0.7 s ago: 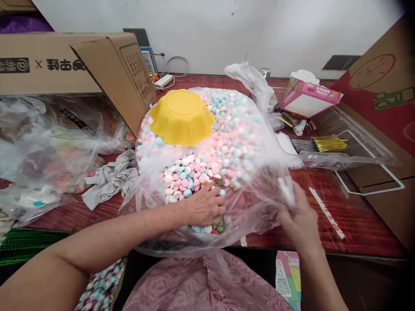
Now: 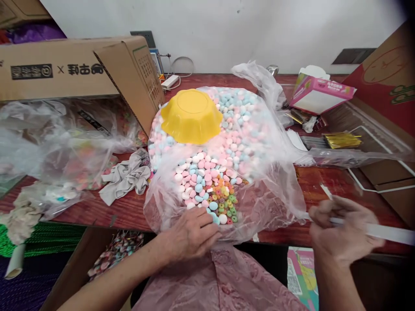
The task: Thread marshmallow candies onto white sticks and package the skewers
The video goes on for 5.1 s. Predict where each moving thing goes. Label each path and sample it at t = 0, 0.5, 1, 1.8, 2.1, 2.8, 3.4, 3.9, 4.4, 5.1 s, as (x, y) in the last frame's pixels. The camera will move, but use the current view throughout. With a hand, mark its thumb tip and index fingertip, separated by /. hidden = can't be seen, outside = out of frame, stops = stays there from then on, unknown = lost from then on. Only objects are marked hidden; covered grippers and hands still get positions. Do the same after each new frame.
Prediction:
bundle of white sticks: (370, 230) (362, 231) (262, 191) (260, 212) (248, 213) (259, 205) (261, 204) hidden hidden (258, 202)
left hand: (218, 234)/(214, 237) (215, 219)/(213, 220) (210, 219)/(214, 218) (222, 220)/(227, 222) (216, 229)/(223, 226) (218, 234)/(227, 238) (224, 241)/(227, 239) (226, 246)/(224, 251) (220, 251)/(219, 250) (221, 245)/(223, 241)
right hand: (335, 206)/(320, 197) (332, 211)/(322, 194) (250, 196)/(247, 200) (253, 216)/(250, 221) (249, 220)/(242, 217) (254, 214)/(256, 225) (251, 213)/(255, 223) unknown

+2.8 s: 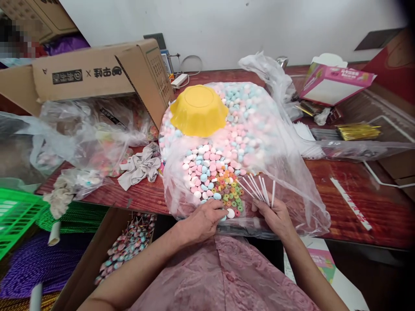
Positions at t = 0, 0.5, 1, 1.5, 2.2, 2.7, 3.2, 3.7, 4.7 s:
bundle of white sticks: (261, 192) (262, 190) hidden hidden (260, 189) (257, 196) (255, 206) (240, 210) (258, 199)
single white skewer stick: hidden hidden hidden hidden hidden hidden (233, 197) (227, 204) (246, 204)
blue marshmallow: hidden hidden hidden hidden hidden hidden (212, 190) (209, 194) (241, 198)
left hand: (221, 217)/(228, 221) (226, 222)/(229, 221) (228, 228)/(226, 233) (222, 232)/(221, 232) (223, 227)/(226, 224) (223, 224)/(225, 221) (214, 194)/(216, 186) (212, 200)/(214, 189) (229, 210)/(241, 205)

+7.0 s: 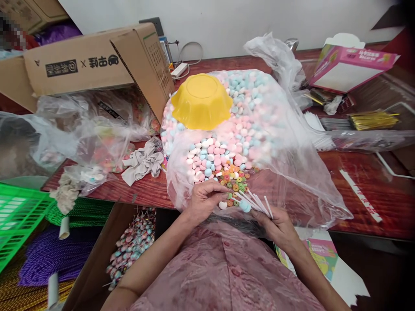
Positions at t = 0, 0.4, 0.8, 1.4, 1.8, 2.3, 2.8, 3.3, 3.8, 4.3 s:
bundle of white sticks: (261, 205) (258, 205) (261, 204) (269, 191) (273, 191) (272, 195) (270, 197) (271, 197) (245, 192) (241, 189)
single white skewer stick: (243, 204) (244, 203) (244, 201) (254, 193) (259, 193) (259, 197) (256, 196) (253, 197) (232, 194) (234, 193)
blue marshmallow: (245, 206) (245, 202) (243, 199) (254, 193) (261, 195) (260, 197) (257, 198) (254, 198) (232, 194) (234, 193)
green candy ring: (230, 193) (237, 194) (237, 192) (250, 189) (257, 190) (256, 193) (253, 193) (249, 194) (227, 189) (230, 187)
left hand: (231, 195)/(231, 193) (230, 197)/(241, 197) (234, 197)/(241, 189) (228, 197)/(239, 189) (227, 208)/(226, 206) (208, 176)/(210, 173) (206, 173)/(210, 172) (213, 174)/(214, 171) (210, 175)/(210, 170) (220, 183)/(215, 172)
right hand: (253, 212)/(246, 212) (254, 211)/(247, 215) (249, 210)/(242, 210) (257, 201)/(259, 210) (265, 202)/(271, 214) (263, 205)/(268, 214) (263, 205)/(258, 202) (256, 205)/(254, 209) (239, 198)/(229, 193) (240, 197)/(233, 196)

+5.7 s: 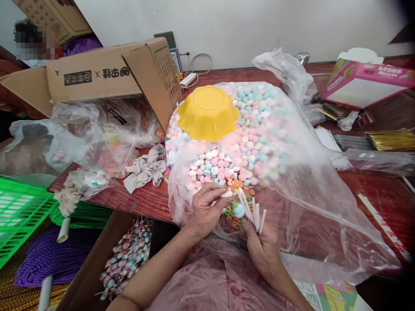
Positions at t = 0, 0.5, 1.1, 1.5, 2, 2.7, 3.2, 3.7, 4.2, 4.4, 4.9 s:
bundle of white sticks: (254, 214) (256, 215) (261, 215) (289, 210) (282, 230) (262, 236) (259, 232) (261, 227) (292, 209) (276, 215) (276, 220)
single white skewer stick: (239, 212) (239, 211) (242, 213) (268, 210) (267, 226) (253, 225) (243, 225) (249, 227) (272, 210) (262, 215) (262, 218)
blue marshmallow: (239, 210) (238, 211) (241, 210) (267, 207) (266, 224) (253, 223) (241, 222) (247, 225) (271, 207) (260, 212) (261, 214)
green candy ring: (235, 205) (235, 204) (252, 203) (265, 203) (262, 220) (248, 218) (238, 217) (254, 209) (269, 202) (259, 208) (259, 210)
pink marshmallow: (227, 194) (228, 191) (237, 198) (262, 196) (257, 214) (242, 217) (234, 211) (242, 218) (267, 196) (256, 201) (256, 205)
yellow candy ring: hidden hidden hidden hidden hidden (231, 211) (228, 201) (235, 216) (264, 189) (251, 195) (251, 198)
left hand: (232, 199)/(232, 191) (236, 197)/(234, 184) (240, 208)/(245, 196) (239, 203)/(245, 193) (237, 227)/(237, 230) (231, 216)/(236, 208) (232, 206)/(233, 203) (241, 218)/(247, 216) (211, 180)/(214, 176) (204, 173)/(206, 178) (214, 178)/(221, 174)
right hand: (244, 222)/(237, 225) (241, 222)/(238, 230) (244, 221)/(243, 233) (268, 217)/(267, 227) (272, 232)/(264, 228) (269, 240)/(253, 227) (251, 237)/(241, 228) (254, 236)/(247, 232) (269, 220)/(267, 218) (264, 223)/(261, 222) (265, 224)/(260, 223)

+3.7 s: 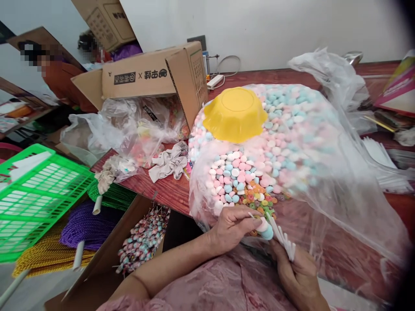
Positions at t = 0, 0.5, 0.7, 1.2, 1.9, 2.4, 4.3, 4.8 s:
bundle of white sticks: (283, 238) (323, 225) (302, 229) (302, 234) (300, 234) (276, 220) hidden outside
single white skewer stick: (268, 235) (298, 222) (284, 226) (285, 228) (284, 229) (264, 218) hidden hidden
blue marshmallow: (267, 232) (297, 219) (283, 222) (285, 225) (283, 225) (263, 214) hidden hidden
green candy ring: (277, 218) (295, 213) (281, 218) (281, 220) (279, 220) (260, 209) hidden hidden
pink marshmallow: (261, 225) (293, 207) (279, 210) (279, 214) (277, 213) (257, 202) hidden hidden
yellow candy ring: (255, 219) (289, 198) (273, 202) (273, 206) (270, 205) (249, 195) hidden hidden
pale blue and white marshmallow: hidden hidden hidden hidden (232, 166) (242, 182) hidden (388, 252)
left hand: (263, 223)/(269, 222) (233, 180)/(235, 177) (225, 173)/(226, 178) (235, 179)/(242, 176) (239, 173)/(241, 163) (245, 186)/(242, 174) (255, 198)/(259, 187) (274, 225)/(282, 226)
right hand: (273, 245)/(265, 239) (293, 233)/(290, 230) (286, 235)/(282, 233) (287, 236)/(282, 234) (285, 237)/(279, 231) (270, 227)/(261, 222) unknown

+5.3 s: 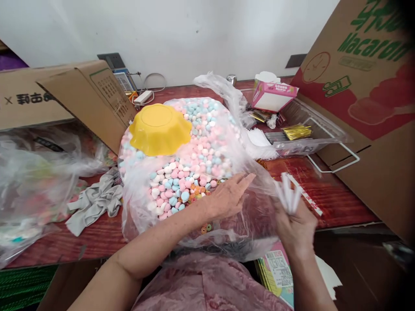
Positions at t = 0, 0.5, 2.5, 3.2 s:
bundle of white sticks: (264, 197) (241, 201) (264, 196) (234, 202)
pale blue and white marshmallow: (276, 190) (270, 179) stops
large clear plastic candy bag: (201, 183) (191, 183) (191, 178) (186, 174)
left hand: (243, 195)/(255, 177) (237, 176)/(238, 178) (233, 186)/(247, 190) (234, 187)/(235, 187)

